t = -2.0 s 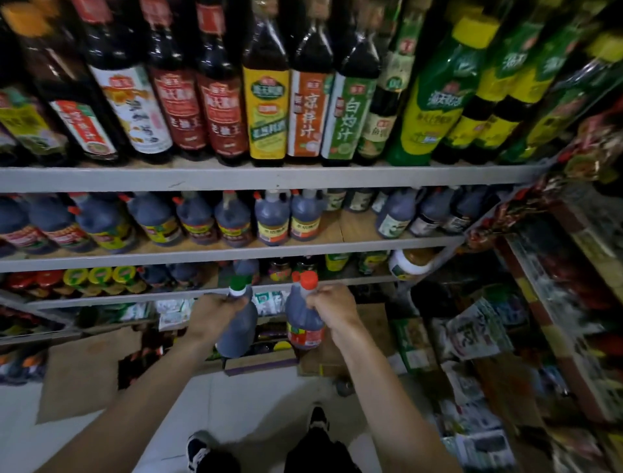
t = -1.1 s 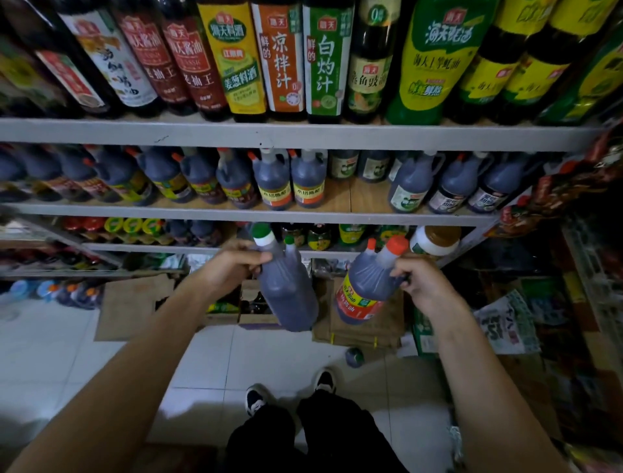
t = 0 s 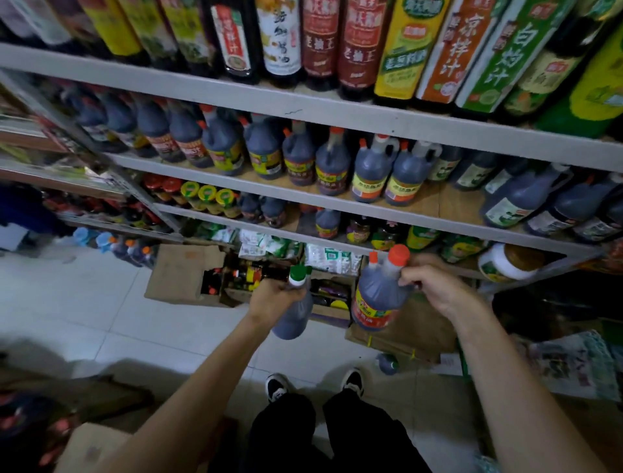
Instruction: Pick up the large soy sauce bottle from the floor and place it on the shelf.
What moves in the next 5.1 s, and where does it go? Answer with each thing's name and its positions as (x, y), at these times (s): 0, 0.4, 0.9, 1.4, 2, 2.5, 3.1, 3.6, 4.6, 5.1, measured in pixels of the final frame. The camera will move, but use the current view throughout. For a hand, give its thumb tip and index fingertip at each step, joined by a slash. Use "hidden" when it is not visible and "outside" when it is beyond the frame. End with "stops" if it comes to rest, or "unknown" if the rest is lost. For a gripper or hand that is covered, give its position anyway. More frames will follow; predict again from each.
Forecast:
red-capped soy sauce jug: (380, 293) (297, 272) (289, 256) (291, 217) (295, 218) (296, 214) (301, 212) (308, 218) stops
green-capped rice vinegar jug: (294, 308) (254, 283) (244, 285) (259, 277) (260, 275) (264, 281) (263, 278) (256, 271) (309, 157) (512, 165)
left hand: (301, 291)/(293, 305) (254, 273)/(250, 283) (244, 281)/(240, 285) (253, 275)/(247, 280) (256, 272)/(249, 276) (260, 279)/(255, 284) (261, 276)/(255, 282) (250, 267)/(247, 271) (339, 85)/(290, 68) outside
right hand: (399, 284)/(397, 280) (307, 276)/(314, 276) (300, 253)/(301, 256) (305, 211)/(304, 209) (298, 200)/(308, 199) (297, 216)/(311, 203) (300, 222)/(315, 207) (290, 255)/(286, 240) (273, 213)/(326, 179) (575, 292)/(574, 173)

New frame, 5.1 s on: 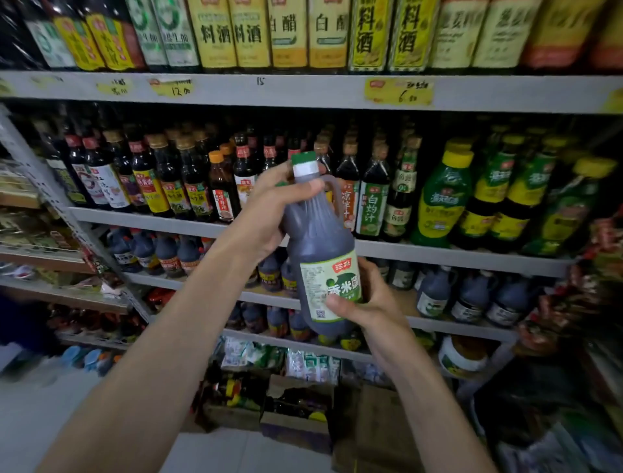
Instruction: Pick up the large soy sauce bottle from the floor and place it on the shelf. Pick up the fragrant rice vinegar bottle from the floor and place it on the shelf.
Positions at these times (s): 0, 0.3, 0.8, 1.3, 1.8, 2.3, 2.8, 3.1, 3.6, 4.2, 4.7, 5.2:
green-capped rice vinegar jug: (324, 258) (378, 291) (405, 297) (381, 279) (376, 279) stops
green-capped rice vinegar jug: outside outside outside outside outside outside outside (402, 424) (409, 361) (412, 286) (408, 282) (406, 284)
left hand: (320, 188)/(320, 176) (380, 241)/(383, 227) (391, 287)/(389, 280) (358, 301)/(364, 297) (373, 361)/(375, 365) (364, 460)/(367, 466) outside/(401, 452) (405, 434)/(409, 409) (419, 362)/(418, 350) (391, 302)/(397, 282) (381, 307)/(386, 294) (382, 300)/(388, 292)
right hand: (319, 301)/(338, 259) (362, 329)/(388, 282) (388, 314)/(412, 296) (367, 293)/(395, 282) (404, 375)/(408, 371) outside (400, 455)/(401, 458) (423, 400)/(428, 395) (427, 352)/(426, 345) (397, 290)/(427, 280) (396, 284)/(428, 281) (405, 307)/(418, 294)

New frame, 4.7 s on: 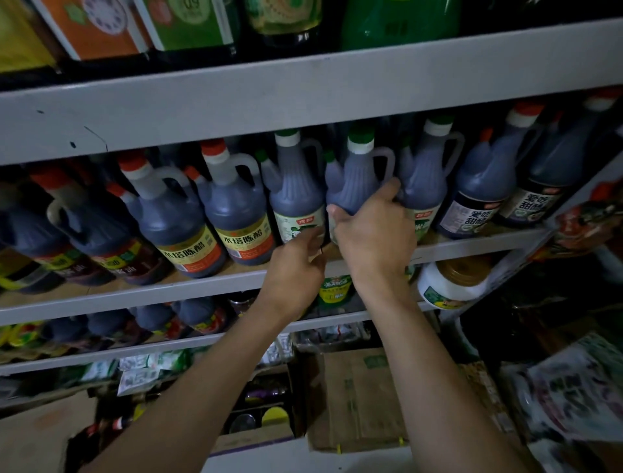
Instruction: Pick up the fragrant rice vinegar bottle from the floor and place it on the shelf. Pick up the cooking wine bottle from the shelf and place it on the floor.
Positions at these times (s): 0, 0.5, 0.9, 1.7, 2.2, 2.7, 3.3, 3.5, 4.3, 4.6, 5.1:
green-capped rice vinegar jug: (358, 187) (354, 199) stops
left hand: (316, 255)/(321, 225) (312, 243)/(322, 221) unknown
right hand: (336, 200)/(400, 175) (363, 243)/(386, 208) unknown

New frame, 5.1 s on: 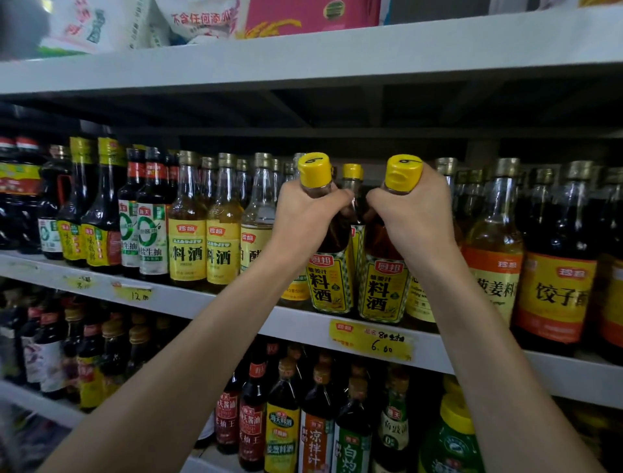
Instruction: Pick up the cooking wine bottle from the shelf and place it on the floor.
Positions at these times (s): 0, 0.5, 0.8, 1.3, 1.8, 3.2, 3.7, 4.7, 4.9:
yellow-capped cooking wine bottle: (329, 246) (244, 235) (193, 287) outside outside outside outside hidden hidden
yellow-capped cooking wine bottle: (387, 250) (324, 254) (265, 304) outside outside outside outside hidden hidden
left hand: (349, 192)/(345, 207) (258, 184)/(245, 192) (205, 246)/(182, 256) (273, 470)/(270, 472) outside outside outside outside (326, 436)/(334, 441)
right hand: (367, 189)/(380, 192) (284, 193)/(294, 192) (220, 247)/(231, 243) outside outside outside outside outside outside/(360, 469)

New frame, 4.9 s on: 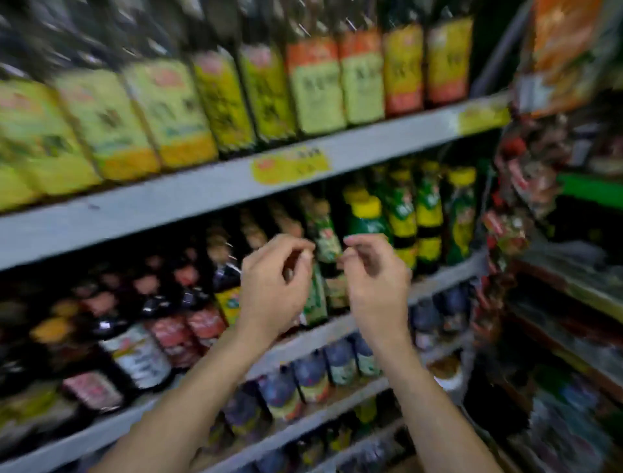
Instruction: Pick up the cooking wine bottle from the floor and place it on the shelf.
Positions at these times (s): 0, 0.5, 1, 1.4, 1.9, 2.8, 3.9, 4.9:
yellow-capped cooking wine bottle: (224, 93) (224, 93) (224, 93) (224, 93) (227, 88) outside outside outside
yellow-capped cooking wine bottle: (268, 83) (268, 83) (268, 83) (268, 83) (272, 79) (260, 8) outside outside
left hand: (303, 250)/(309, 253) outside outside outside (213, 15)/outside outside outside outside
right hand: (349, 249)/(343, 246) (94, 100)/(74, 83) (163, 21)/outside outside (240, 0)/outside outside outside outside

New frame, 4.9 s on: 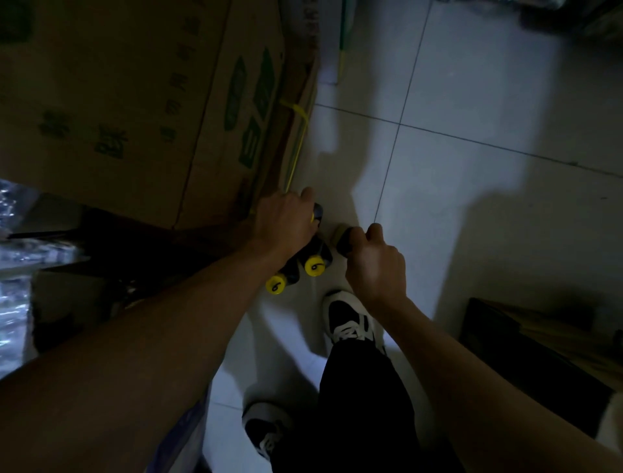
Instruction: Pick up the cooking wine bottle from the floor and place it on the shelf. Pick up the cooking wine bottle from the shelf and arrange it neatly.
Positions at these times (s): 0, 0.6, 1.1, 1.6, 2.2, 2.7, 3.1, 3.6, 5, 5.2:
yellow-capped cooking wine bottle: (315, 214) hidden hidden hidden hidden hidden hidden hidden (302, 226) (302, 226)
left hand: (318, 215)/(305, 195) (328, 194)/(307, 178) unknown
right hand: (364, 263)/(357, 249) (359, 244)/(391, 211) unknown

